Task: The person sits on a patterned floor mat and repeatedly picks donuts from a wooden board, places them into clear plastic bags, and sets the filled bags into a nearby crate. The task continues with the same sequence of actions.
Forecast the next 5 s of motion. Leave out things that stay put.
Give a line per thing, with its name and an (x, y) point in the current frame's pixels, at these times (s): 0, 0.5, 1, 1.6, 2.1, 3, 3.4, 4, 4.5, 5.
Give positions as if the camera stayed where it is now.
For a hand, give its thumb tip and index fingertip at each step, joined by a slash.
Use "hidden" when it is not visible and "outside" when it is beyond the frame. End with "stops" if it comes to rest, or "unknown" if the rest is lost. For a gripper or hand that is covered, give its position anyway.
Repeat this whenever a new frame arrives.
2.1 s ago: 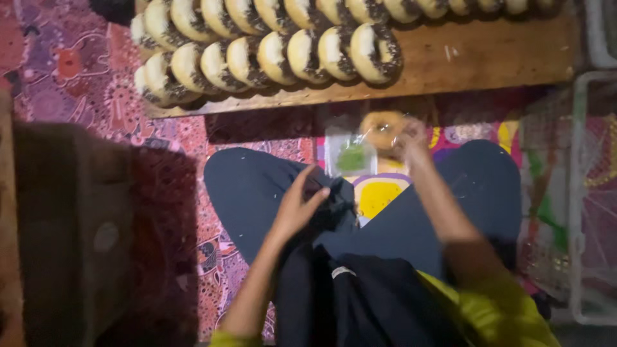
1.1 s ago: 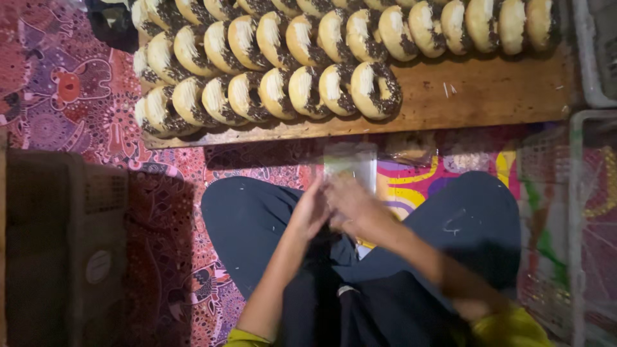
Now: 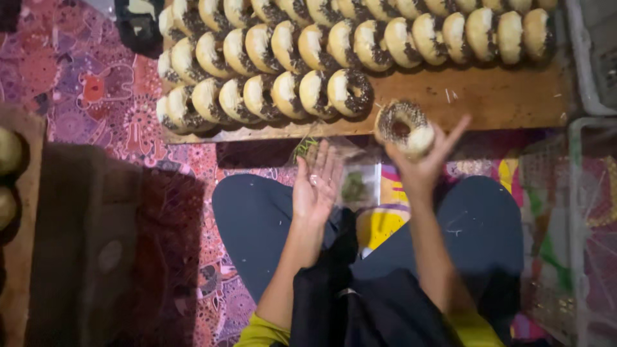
bagged donut: (392, 135) (392, 135) (392, 135) (392, 135) (392, 135) (392, 135) (413, 154) outside hidden hidden
chocolate sprinkle donut: (405, 129) (350, 180) (350, 208) (323, 271) (290, 283) (294, 192) (410, 150) outside hidden hidden
clear plastic bag: (320, 160) (342, 163) (356, 190) (343, 238) (322, 254) (301, 189) (402, 152) (601, 151) hidden hidden
left hand: (296, 156)/(316, 141) (339, 166)/(348, 157) (355, 203)/(344, 176) (325, 227)/(329, 213) (242, 223)/(295, 199) (284, 211)/(284, 202) (387, 144)/(384, 147) (403, 193)/(404, 176) (339, 185)/(339, 173) (337, 165)/(325, 139)
right hand: (388, 145)/(475, 119) (350, 198)/(418, 134) (376, 170)/(371, 165) (401, 182)/(408, 177) (329, 261)/(312, 224) (329, 181)/(326, 169) (416, 138)/(415, 141) (563, 161)/(616, 137) (544, 138)/(547, 124) (372, 148)/(364, 132)

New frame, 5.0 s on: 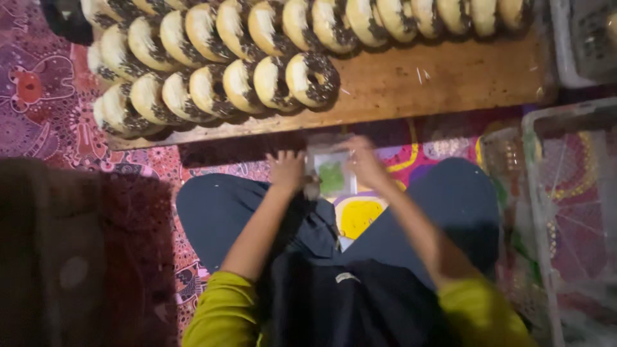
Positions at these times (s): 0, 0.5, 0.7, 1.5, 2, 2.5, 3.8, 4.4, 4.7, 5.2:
chocolate sprinkle donut: (311, 79) (311, 79) (311, 79) (311, 79) (306, 238) (301, 217) (327, 335) (227, 312) (256, 284) (420, 162)
clear plastic bag: (331, 173) (336, 177) (311, 192) (209, 210) (261, 192) (305, 216) (330, 319) (235, 307) (260, 281) (421, 161)
left hand: (313, 179)/(301, 151) (317, 171)/(304, 147) (289, 184)/(281, 171) (189, 208)/(207, 191) (232, 194)/(255, 175) (308, 208)/(320, 197) (321, 345)/(345, 317) (228, 329)/(230, 325) (257, 297)/(254, 283) (336, 192)/(327, 164)
right hand: (349, 164)/(341, 147) (319, 179)/(330, 171) (309, 228)/(305, 189) (312, 138)/(359, 88) (312, 246)/(377, 189) (324, 253)/(375, 189) (341, 320)/(319, 282) (277, 277)/(276, 272) (293, 257)/(289, 241) (381, 157)/(391, 157)

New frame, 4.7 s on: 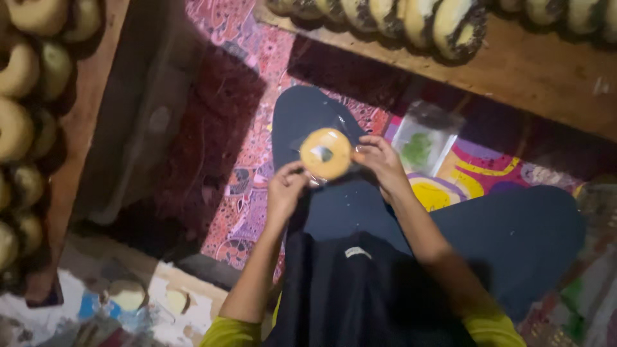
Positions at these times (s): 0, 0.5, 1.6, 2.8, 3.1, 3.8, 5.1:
chocolate sprinkle donut: (325, 154) (504, 143) (533, 79) stops
chocolate sprinkle donut: (460, 27) (460, 27) (462, 20) (426, 78) (426, 108) (423, 153) (386, 107)
clear plastic bag: (325, 157) (506, 142) (533, 79) stops
clear plastic bag: hidden (427, 135) (352, 88) (435, 71) (439, 96) (441, 143) (394, 101)
left hand: (310, 172)/(310, 161) (409, 133)/(414, 104) (326, 74)/(348, 69) (411, 86)/(421, 81) (410, 100)/(412, 85) (408, 140)/(423, 141) (350, 126)/(353, 111)
right hand: (356, 158)/(357, 145) (461, 128)/(469, 134) (438, 29)/outside (419, 119)/(521, 66) (454, 118)/(459, 103) (511, 155)/(529, 136) (403, 113)/(407, 97)

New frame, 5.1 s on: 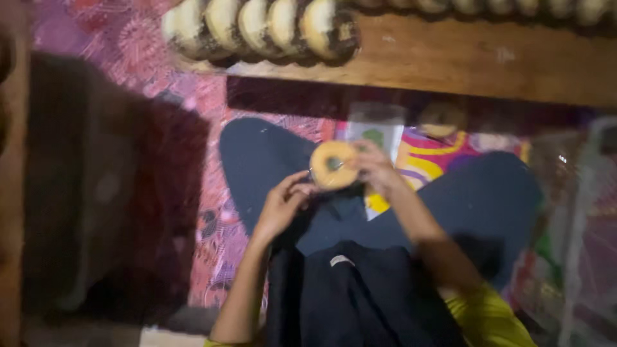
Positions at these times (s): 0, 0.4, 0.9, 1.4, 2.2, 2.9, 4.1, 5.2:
chocolate sprinkle donut: (335, 165) (470, 140) stops
chocolate sprinkle donut: (330, 29) (330, 29) (330, 29) (379, 31) (357, 149) (350, 232) outside (243, 210)
clear plastic bag: (335, 167) (473, 138) (461, 140) stops
clear plastic bag: hidden (396, 147) (397, 144) (304, 134) (321, 137) (354, 150) (351, 230) (283, 178)
left hand: (305, 191)/(306, 173) (374, 143)/(376, 123) (386, 132)/(378, 105) (280, 130)/(298, 120) (291, 136)/(314, 128) (336, 144)/(347, 135) (334, 213)/(343, 204) (259, 201)/(260, 198)
right hand: (358, 159)/(359, 142) (423, 135)/(429, 131) (389, 141)/(393, 139) (352, 69)/(410, 33) (378, 169)/(458, 107) (354, 196)/(432, 128) (451, 188)/(469, 168) (316, 174)/(311, 168)

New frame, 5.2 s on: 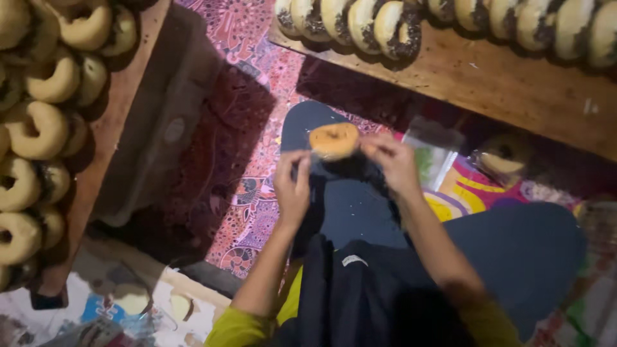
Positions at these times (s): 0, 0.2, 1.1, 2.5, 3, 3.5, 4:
chocolate sprinkle donut: (504, 154) (504, 154) (521, 173) hidden hidden hidden hidden
chocolate sprinkle donut: (334, 141) (332, 145) (481, 186) hidden hidden hidden hidden
chocolate sprinkle donut: (397, 30) (397, 30) (397, 30) (397, 30) (397, 30) (397, 30) (383, 31)
clear plastic bag: (504, 156) (504, 156) (519, 173) hidden hidden hidden hidden
clear plastic bag: (334, 144) (332, 146) (479, 185) hidden hidden hidden hidden
clear plastic bag: hidden hidden outside outside (456, 94) (399, 10) (271, 51)
left hand: (306, 160)/(307, 158) (307, 164)/(307, 167) (453, 182)/(455, 164) (377, 127)/(377, 118) (380, 146)/(382, 116) (362, 111)/(368, 111) (263, 96)/(279, 86)
right hand: (364, 149)/(360, 143) (359, 151)/(359, 156) (484, 195)/(493, 172) outside (401, 119)/(406, 95) (375, 168)/(373, 134) (367, 66)/(416, 8)

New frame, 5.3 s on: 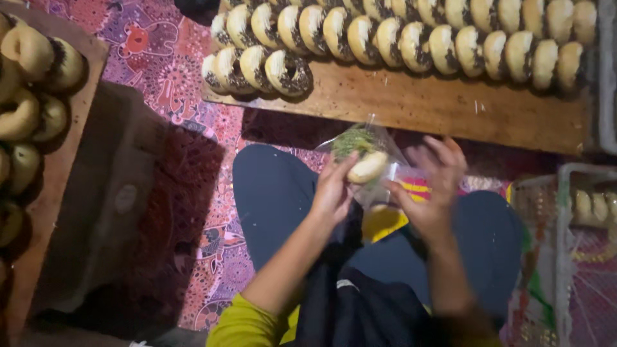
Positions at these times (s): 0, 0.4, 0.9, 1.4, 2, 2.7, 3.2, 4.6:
chocolate sprinkle donut: (362, 159) (386, 196) (375, 224) (339, 218) (309, 213) (446, 172) stops
chocolate sprinkle donut: (288, 71) (288, 71) (288, 71) (288, 71) (288, 71) (288, 71) (288, 71) (356, 128)
clear plastic bag: (361, 154) (384, 187) (379, 219) (341, 216) (309, 213) (446, 173) stops
clear plastic bag: hidden hidden (379, 184) (379, 184) (379, 184) (379, 184) (391, 177) (309, 151)
left hand: (357, 160)/(348, 148) (371, 180)/(383, 180) (369, 219)/(374, 217) (342, 281)/(348, 274) (279, 225)/(280, 221) (381, 182)/(375, 159) (375, 182)/(371, 164) (282, 150)/(298, 141)
right hand: (389, 188)/(413, 159) (414, 190)/(407, 171) (403, 234)/(405, 215) (405, 251)/(410, 194) (330, 206)/(324, 202) (460, 163)/(467, 159) (381, 169)/(386, 167) (348, 152)/(384, 103)

